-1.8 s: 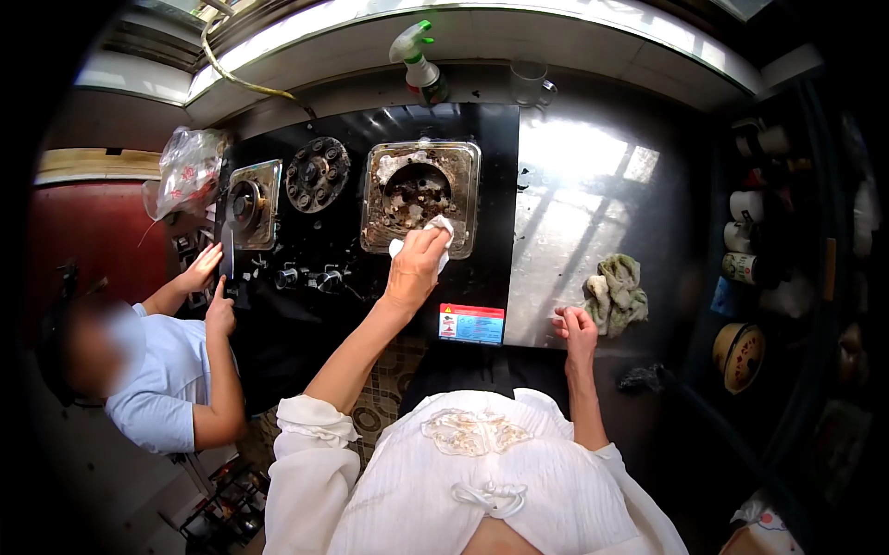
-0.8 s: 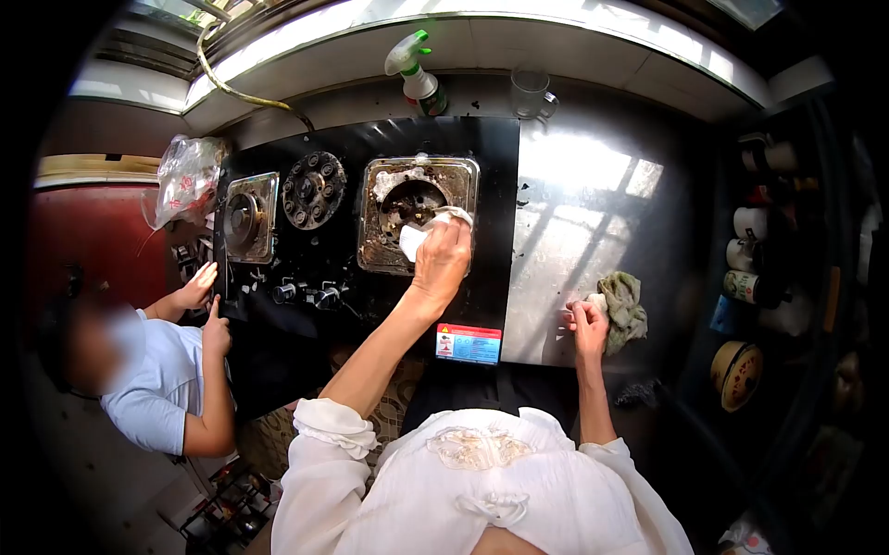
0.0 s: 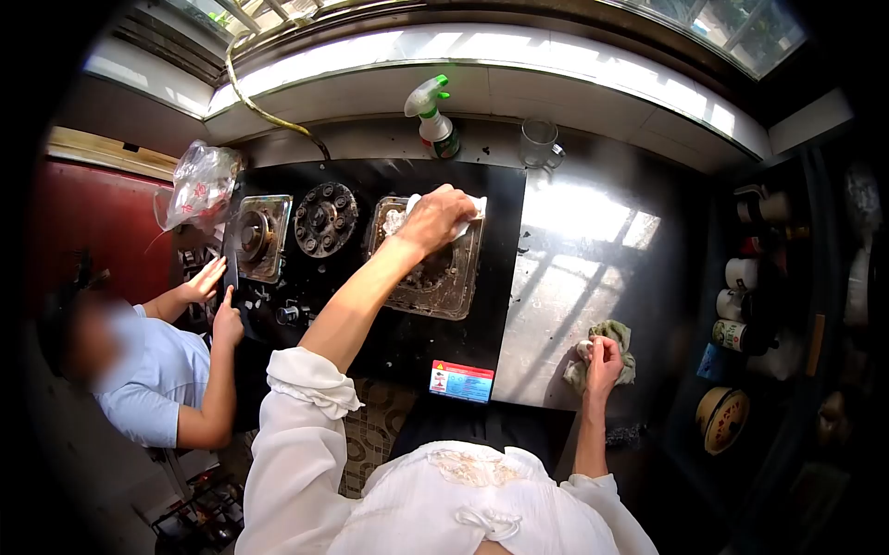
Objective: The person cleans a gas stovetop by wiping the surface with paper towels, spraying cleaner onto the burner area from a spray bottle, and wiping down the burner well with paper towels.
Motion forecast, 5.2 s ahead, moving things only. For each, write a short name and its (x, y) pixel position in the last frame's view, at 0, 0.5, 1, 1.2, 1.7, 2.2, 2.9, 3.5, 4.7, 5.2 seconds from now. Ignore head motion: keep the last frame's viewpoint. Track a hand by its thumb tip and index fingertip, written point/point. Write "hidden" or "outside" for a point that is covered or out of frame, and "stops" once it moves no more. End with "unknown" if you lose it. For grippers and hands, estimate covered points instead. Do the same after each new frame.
white paper towel: (464, 214) (412, 212) (432, 199) (475, 201) (453, 200) (401, 194) (384, 206) (368, 281) (369, 314) (361, 307)
left hand: (460, 215)/(467, 209) (406, 209)/(411, 207) (434, 204)/(437, 201) (468, 209)/(474, 206) (445, 204)/(451, 200) (391, 200)/(398, 195) (383, 216)/(388, 209) (364, 285)/(370, 278) (349, 314)/(358, 307) (356, 301)/(350, 288)
right hand: (599, 338)/(593, 339) (612, 326)/(619, 322) (608, 283)/(619, 276) stops

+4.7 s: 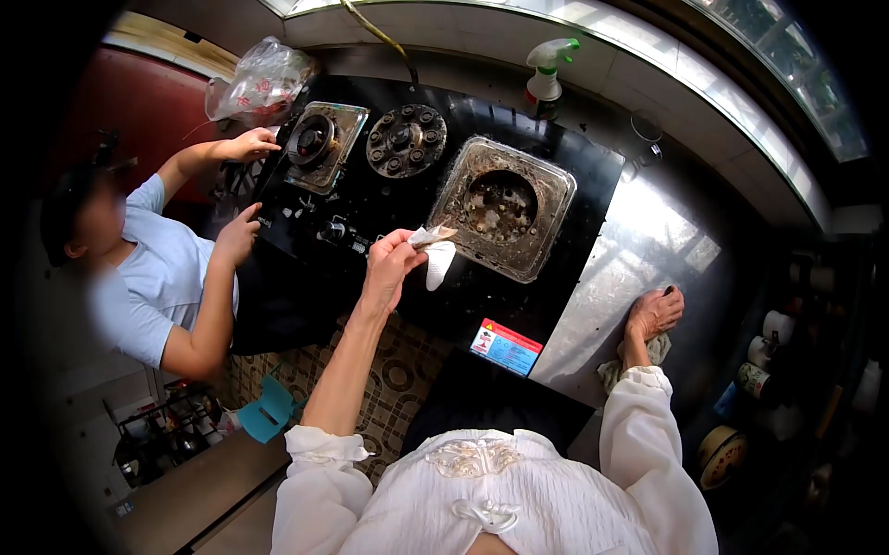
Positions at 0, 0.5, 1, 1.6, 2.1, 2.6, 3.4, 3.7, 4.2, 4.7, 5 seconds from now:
white paper towel: (435, 251) (428, 241) (465, 203) (458, 217) (502, 161) (525, 159) (521, 157) (574, 187) (565, 173) (558, 175) (579, 217)
left hand: (414, 245)/(424, 240) (426, 233)/(421, 217) (452, 207)/(462, 199) (445, 219)/(451, 217) (488, 155)/(493, 153) (505, 162)/(519, 155) (515, 145)/(514, 145) (566, 192)/(568, 186) (551, 166)/(555, 163) (554, 163)/(557, 160) (578, 213)/(577, 207)

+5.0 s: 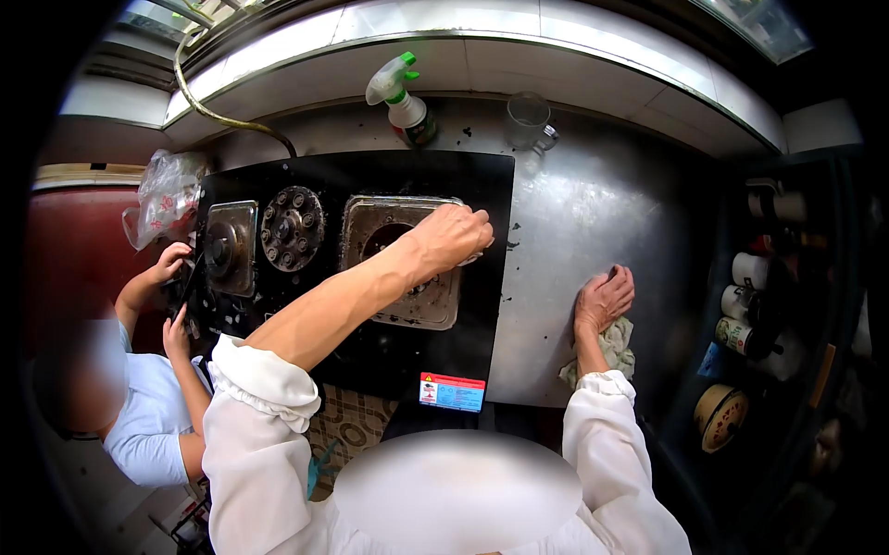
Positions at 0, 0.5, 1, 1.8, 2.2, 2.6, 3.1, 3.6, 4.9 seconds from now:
white paper towel: (476, 247) (362, 287) (361, 327) (377, 337) (410, 326) (341, 322) (399, 335) (469, 343) (467, 340)
left hand: (474, 243)/(471, 238) (345, 286)/(342, 283) (348, 335)/(349, 333) (357, 343)/(357, 330) (403, 338)/(404, 340) (335, 330)/(335, 327) (382, 347)/(383, 340) (448, 352)/(447, 351) (448, 356)/(449, 353)

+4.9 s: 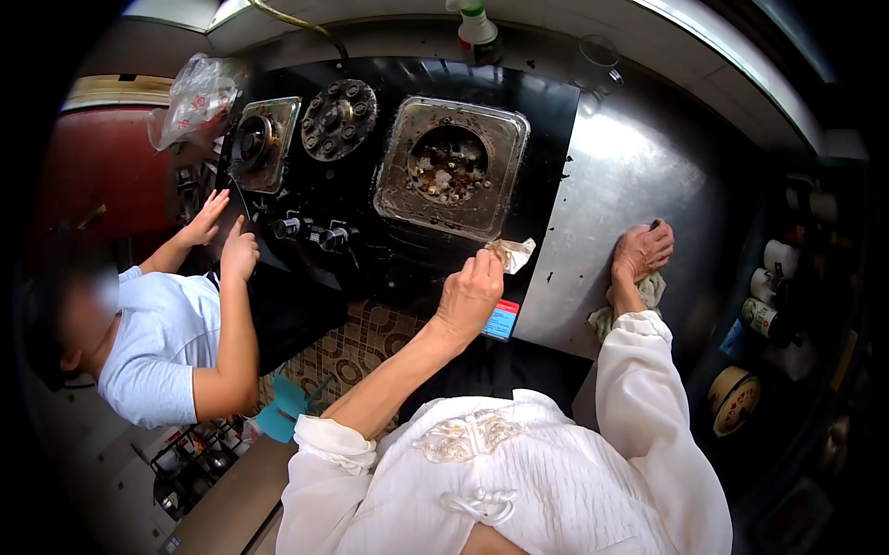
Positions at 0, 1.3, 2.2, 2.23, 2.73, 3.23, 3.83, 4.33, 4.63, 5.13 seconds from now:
white paper towel: (511, 254) (537, 252) (474, 203) (477, 202) (451, 210) (398, 181) (417, 172) (467, 172) (473, 172) (457, 180)
left hand: (488, 269)/(489, 264) (519, 265)/(515, 264) (470, 223)/(466, 219) (474, 223)/(471, 219) (427, 223)/(431, 214) (375, 190)/(385, 179) (399, 188)/(407, 179) (461, 179)/(470, 174) (455, 186)/(474, 178) (445, 185)/(453, 183)

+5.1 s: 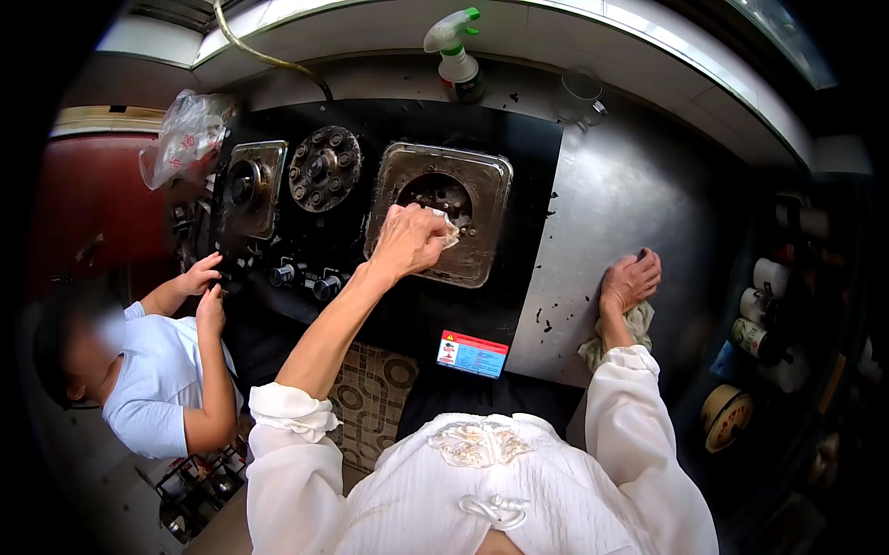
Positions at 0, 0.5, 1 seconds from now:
white paper towel: (443, 229) (436, 218) (405, 208)
left hand: (431, 235)/(440, 231) (420, 225)/(428, 218) (381, 207)/(388, 197)

